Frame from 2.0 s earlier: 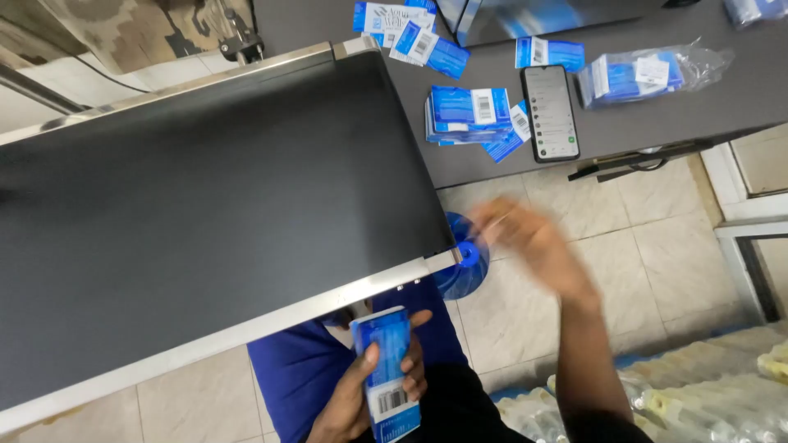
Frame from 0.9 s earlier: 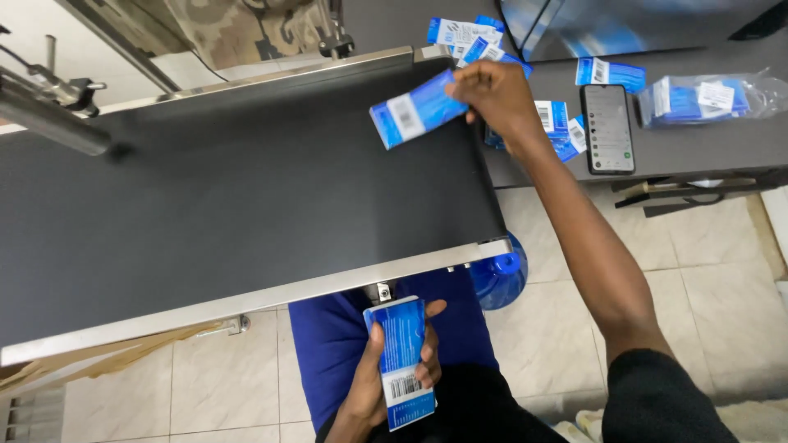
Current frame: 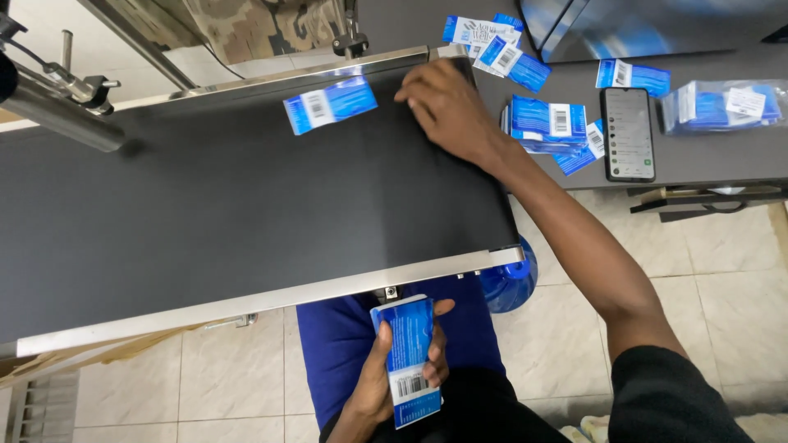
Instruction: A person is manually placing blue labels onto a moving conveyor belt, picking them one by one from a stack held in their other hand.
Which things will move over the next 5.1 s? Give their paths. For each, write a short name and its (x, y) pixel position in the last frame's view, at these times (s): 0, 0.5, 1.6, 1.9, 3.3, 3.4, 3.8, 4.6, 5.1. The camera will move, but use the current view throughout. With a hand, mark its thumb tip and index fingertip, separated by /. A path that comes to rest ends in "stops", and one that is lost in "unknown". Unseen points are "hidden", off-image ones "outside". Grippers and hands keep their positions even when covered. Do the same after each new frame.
stack of blue barcode labels: (408, 362) (415, 352) (403, 364) (397, 360) (388, 358) (388, 356) (392, 356) (413, 365) (386, 361)
blue barcode label: hidden (419, 348) (430, 84) outside outside outside hidden hidden hidden
blue barcode label: hidden hidden hidden hidden (423, 80) (414, 85) (309, 99) stops
blue barcode label: hidden hidden hidden hidden hidden hidden hidden (410, 321) (407, 91)
left hand: (386, 323)/(450, 303) (394, 317)/(445, 328) (378, 322)/(441, 301) (371, 319)/(436, 298) (360, 316)/(423, 294) (360, 315)/(423, 291) (364, 315)/(428, 293) (388, 316)/(451, 296) (358, 322)/(420, 295)
right hand: (410, 99)/(397, 98) (415, 317)/(407, 304) (462, 64)/(467, 44) (438, 68)/(450, 44) (443, 67)/(456, 38) (432, 74)/(449, 45) (372, 124)/(353, 110) (416, 283)/(414, 276) (440, 78)/(447, 54)

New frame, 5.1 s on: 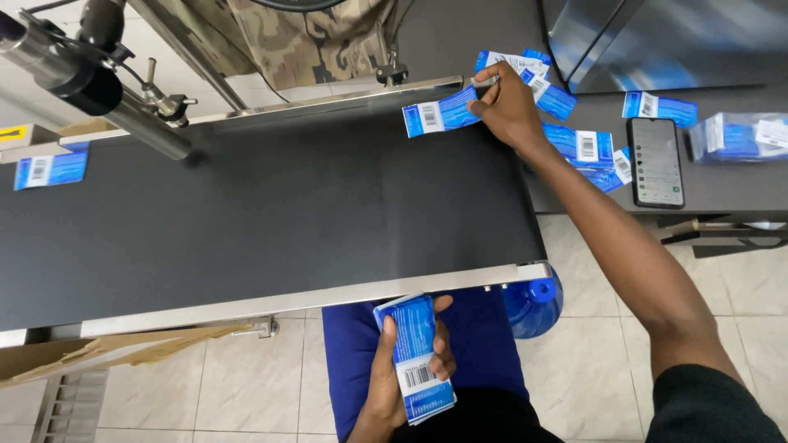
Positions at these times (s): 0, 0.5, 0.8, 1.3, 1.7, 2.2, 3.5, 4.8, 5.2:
stack of blue barcode labels: (415, 358) (414, 353) (431, 366) (414, 355) (408, 352) (429, 370) (424, 371) (427, 370) (415, 360)
blue barcode label: (442, 114) (341, 125) (341, 125) (341, 125) (341, 125) hidden hidden hidden hidden
blue barcode label: hidden hidden (430, 341) (424, 150) (386, 116) (386, 116) (386, 116) hidden hidden
blue barcode label: hidden hidden hidden hidden hidden (422, 338) (283, 137) (283, 137) hidden
blue barcode label: hidden hidden hidden hidden hidden hidden (418, 349) (281, 138) (281, 138)
blue barcode label: hidden hidden hidden hidden hidden hidden hidden (423, 349) (418, 163)
left hand: (391, 319)/(449, 300) (389, 313)/(447, 296) (404, 315)/(450, 330) (390, 313)/(446, 295) (381, 312)/(439, 292) (402, 318)/(446, 334) (395, 321)/(440, 333) (395, 321)/(447, 339) (389, 319)/(445, 300)
right hand: (472, 103)/(479, 83) (420, 238)/(421, 224) (414, 312)/(408, 303) (442, 124)/(448, 111) (458, 105)/(467, 94) (411, 307)/(413, 301) (406, 311)/(405, 308) (406, 307)/(409, 309) (435, 135)/(438, 120)

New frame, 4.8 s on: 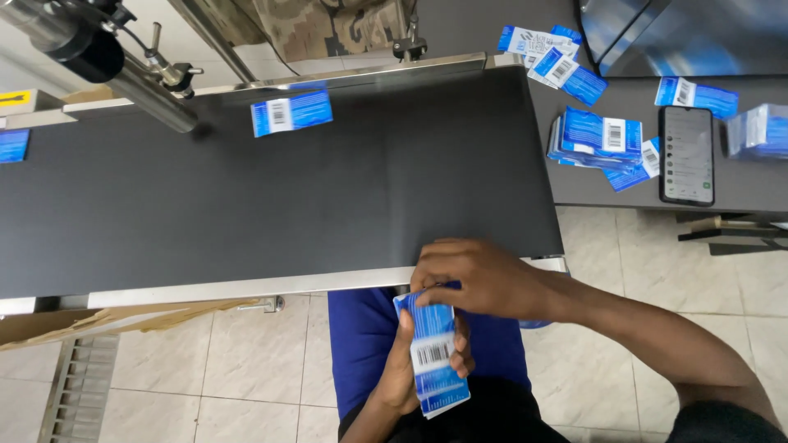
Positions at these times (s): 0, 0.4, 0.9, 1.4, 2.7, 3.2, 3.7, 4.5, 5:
stack of blue barcode labels: (435, 362) (423, 351) (423, 342) (440, 345) (429, 345) (420, 349) (438, 346) (429, 357) (431, 341)
blue barcode label: (433, 342) (434, 145) (377, 102) (377, 102) hidden hidden hidden hidden hidden
blue barcode label: hidden hidden hidden (461, 196) (40, 122) (40, 122) (40, 122) hidden hidden
blue barcode label: hidden hidden hidden hidden (437, 263) (438, 91) (438, 91) (438, 91) hidden
blue barcode label: hidden hidden hidden hidden hidden (422, 289) (445, 257) (432, 317) (445, 276)
left hand: (404, 310)/(456, 331) (398, 308)/(457, 291) (397, 300)/(455, 283) (421, 304)/(476, 291) (410, 302)/(467, 287) (404, 303)/(456, 285) (427, 305)/(476, 291) (395, 296)/(450, 305) (401, 295)/(454, 291)
right hand: (417, 297)/(419, 300) (454, 115)/(459, 99) (444, 206)/(444, 195) (456, 179)/(457, 157) (437, 236)/(428, 214) (486, 95)/(510, 68) (453, 228)/(451, 219) (428, 290)/(419, 280) (461, 236)/(452, 238)

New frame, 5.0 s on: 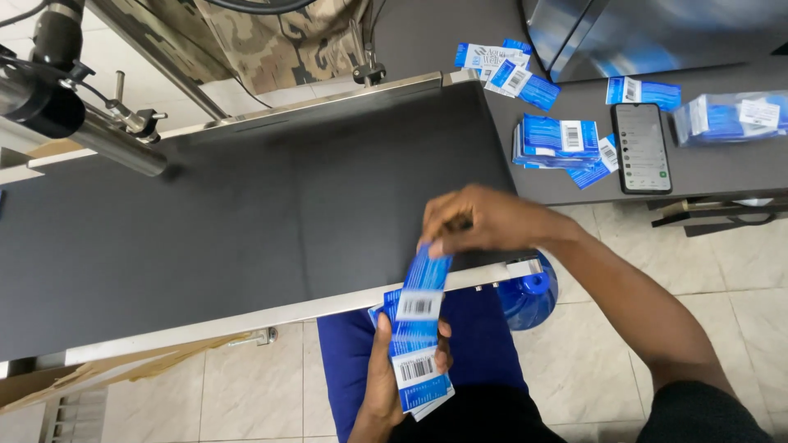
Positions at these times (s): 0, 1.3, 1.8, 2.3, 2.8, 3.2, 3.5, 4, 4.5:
stack of blue barcode labels: (416, 359) (390, 364) (288, 398) (254, 420) (350, 377) (389, 341) (406, 354) (389, 368) (374, 362)
blue barcode label: (421, 293) (197, 174) (82, 201) (134, 285) (420, 130) (382, 117) stops
blue barcode label: hidden hidden hidden hidden hidden hidden (406, 333) (394, 299) (405, 115)
left hand: (382, 316)/(435, 306) (349, 336)/(406, 305) (245, 374)/(311, 333) (206, 404)/(278, 351) (318, 348)/(381, 324) (359, 304)/(419, 290) (381, 304)/(433, 320) (363, 316)/(420, 303) (343, 324)/(403, 303)
right hand: (432, 253)/(425, 255) (244, 216)/(221, 185) (113, 217)/(72, 200) (171, 279)/(145, 280) (453, 139)/(434, 132) (447, 166)/(434, 148) (394, 305)/(379, 287) (399, 264)/(393, 260) (431, 97)/(439, 85)

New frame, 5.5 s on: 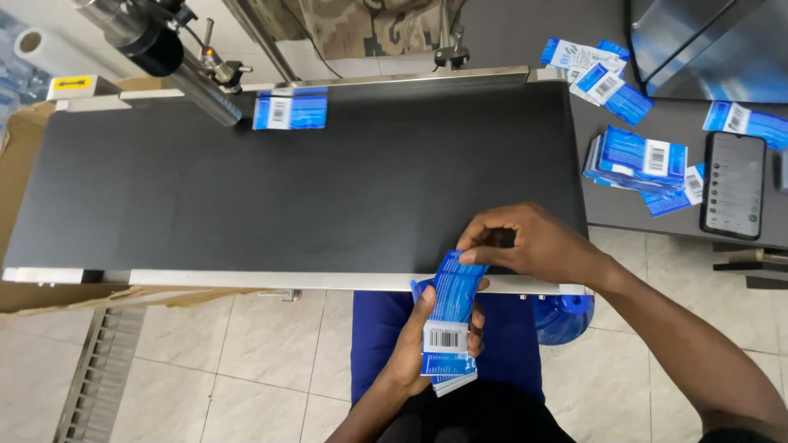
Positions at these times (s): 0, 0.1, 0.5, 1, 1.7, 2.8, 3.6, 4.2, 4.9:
stack of blue barcode labels: (448, 332) (445, 336) (440, 340) (436, 342) (427, 341) (431, 335) (428, 335) (426, 338) (436, 333)
blue barcode label: (456, 289) (456, 285) (459, 265) (474, 230) (499, 104) (234, 119) (234, 119) hidden hidden
blue barcode label: hidden hidden hidden (458, 289) (443, 288) (473, 176) (396, 109) stops
blue barcode label: hidden hidden hidden hidden hidden (434, 330) (429, 324) (483, 139) (394, 110)
left hand: (430, 289)/(486, 284) (429, 291)/(485, 287) (426, 295)/(482, 288) (424, 313)/(478, 298) (411, 312)/(463, 294) (417, 300)/(464, 286) (412, 293)/(457, 294) (410, 295)/(463, 286) (414, 287)/(457, 291)
right hand: (459, 260)/(457, 257) (458, 256)/(454, 252) (466, 231)/(460, 227) (499, 191)/(495, 179) (538, 75)/(555, 72) (494, 154)/(504, 148) (440, 277)/(440, 252) (518, 121)/(523, 116) (444, 288)/(441, 265)

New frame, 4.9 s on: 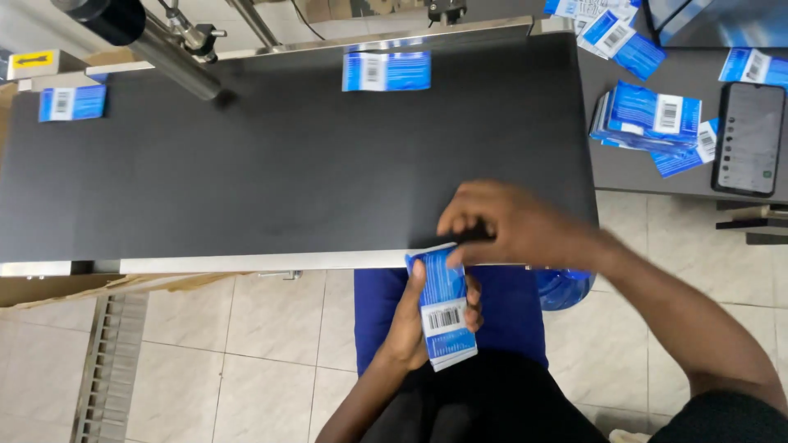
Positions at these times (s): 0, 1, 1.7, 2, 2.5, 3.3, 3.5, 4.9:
stack of blue barcode labels: (443, 309) (442, 315) (445, 319) (444, 329) (432, 316) (451, 320) (453, 332) (449, 318)
blue barcode label: (443, 304) (511, 54) (318, 82) (318, 82) (318, 82) hidden hidden hidden
blue barcode label: hidden hidden (445, 311) (440, 302) (492, 74) (333, 71) (333, 71) hidden
blue barcode label: hidden hidden hidden hidden hidden (455, 312) (462, 282) (372, 60)
left hand: (417, 263)/(463, 265) (418, 270)/(481, 262) (420, 272)/(472, 290) (416, 276)/(481, 267) (407, 273)/(472, 262) (428, 271)/(478, 297) (432, 277)/(493, 269) (425, 261)/(472, 261)
right hand: (450, 263)/(445, 239) (551, 46)/(566, 19) (445, 262)/(448, 262) (443, 262)/(449, 260) (527, 58)/(544, 27) (448, 263)/(451, 264) (463, 240)/(460, 234) (459, 245)/(452, 217)

